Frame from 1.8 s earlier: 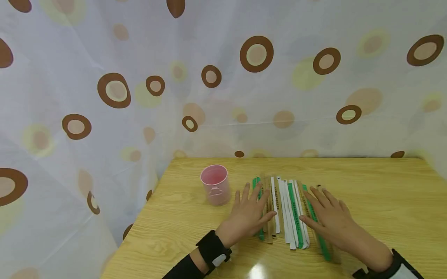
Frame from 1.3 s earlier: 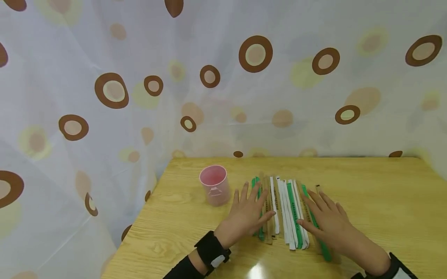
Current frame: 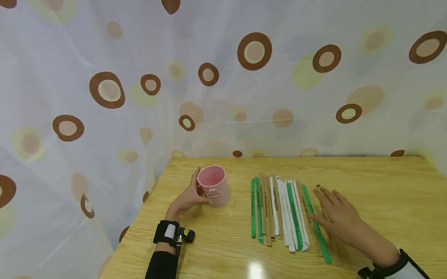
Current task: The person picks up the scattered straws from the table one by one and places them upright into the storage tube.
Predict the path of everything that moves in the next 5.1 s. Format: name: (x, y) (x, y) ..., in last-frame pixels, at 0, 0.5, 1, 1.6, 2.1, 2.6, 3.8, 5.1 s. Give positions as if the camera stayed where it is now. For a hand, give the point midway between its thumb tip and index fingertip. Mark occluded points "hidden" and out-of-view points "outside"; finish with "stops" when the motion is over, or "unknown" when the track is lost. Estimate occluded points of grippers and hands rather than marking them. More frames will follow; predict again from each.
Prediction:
brown paper-wrapped straw: (328, 226) (328, 226) (328, 226) (328, 226) (328, 226) (330, 224) (321, 191) (302, 176)
left hand: (211, 180) (220, 180) stops
right hand: (313, 200) (315, 200) (316, 199) (316, 200) (327, 203) (330, 210) (318, 183) (304, 173)

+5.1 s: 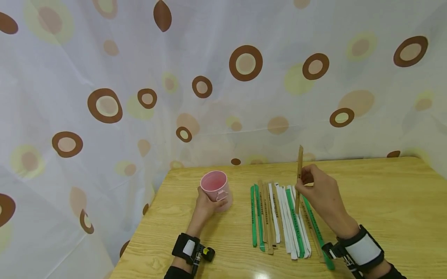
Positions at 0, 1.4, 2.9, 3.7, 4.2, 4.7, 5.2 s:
brown paper-wrapped straw: (299, 179) (264, 164) (221, 168) (209, 179) (202, 180) stops
right hand: (301, 176) (268, 166) (227, 164) (214, 179) (210, 182) (210, 185) (232, 178)

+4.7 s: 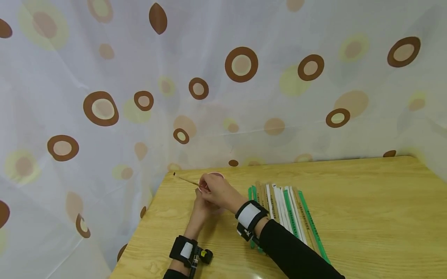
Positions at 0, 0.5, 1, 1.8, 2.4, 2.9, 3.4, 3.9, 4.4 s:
green paper-wrapped straw: (314, 229) (314, 229) (314, 229) (314, 229) (315, 226) (313, 218) (311, 200) (307, 188) (308, 182)
right hand: (206, 186) (228, 180) (273, 193) (313, 214) (314, 212) (312, 207) (310, 188) (308, 181) (310, 178)

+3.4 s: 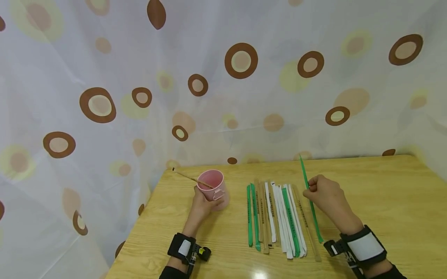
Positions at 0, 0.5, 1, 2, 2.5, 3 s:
green paper-wrapped straw: (310, 198) (306, 186) (308, 180) (306, 178) (303, 178) (293, 184)
right hand: (309, 186) (308, 179) (310, 176) (307, 174) (305, 175) (295, 179)

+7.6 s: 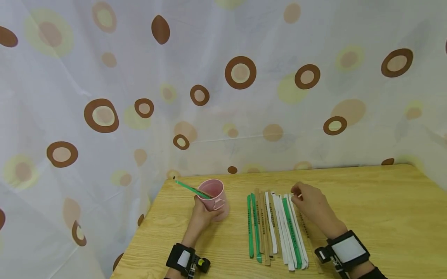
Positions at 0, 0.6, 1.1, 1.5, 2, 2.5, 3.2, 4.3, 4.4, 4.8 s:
brown paper-wrapped straw: (307, 232) (307, 232) (306, 231) (305, 230) (305, 229) (307, 222) (310, 193) (300, 181) (300, 182) (288, 183)
right hand: (293, 192) (309, 217) (305, 219) (304, 219) (303, 219) (306, 211) (309, 184) (303, 179) (301, 180) (289, 183)

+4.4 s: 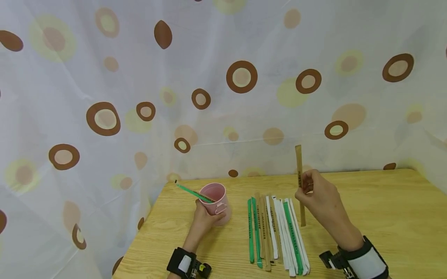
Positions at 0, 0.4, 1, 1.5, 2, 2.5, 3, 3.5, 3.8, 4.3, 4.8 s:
brown paper-wrapped straw: (301, 186) (289, 187) (225, 178) (211, 181) (204, 185) (201, 188) (198, 194) (195, 191) stops
right hand: (302, 184) (290, 187) (230, 175) (214, 179) (209, 187) (208, 191) (210, 193) (221, 186) (249, 187) (295, 208) (299, 221)

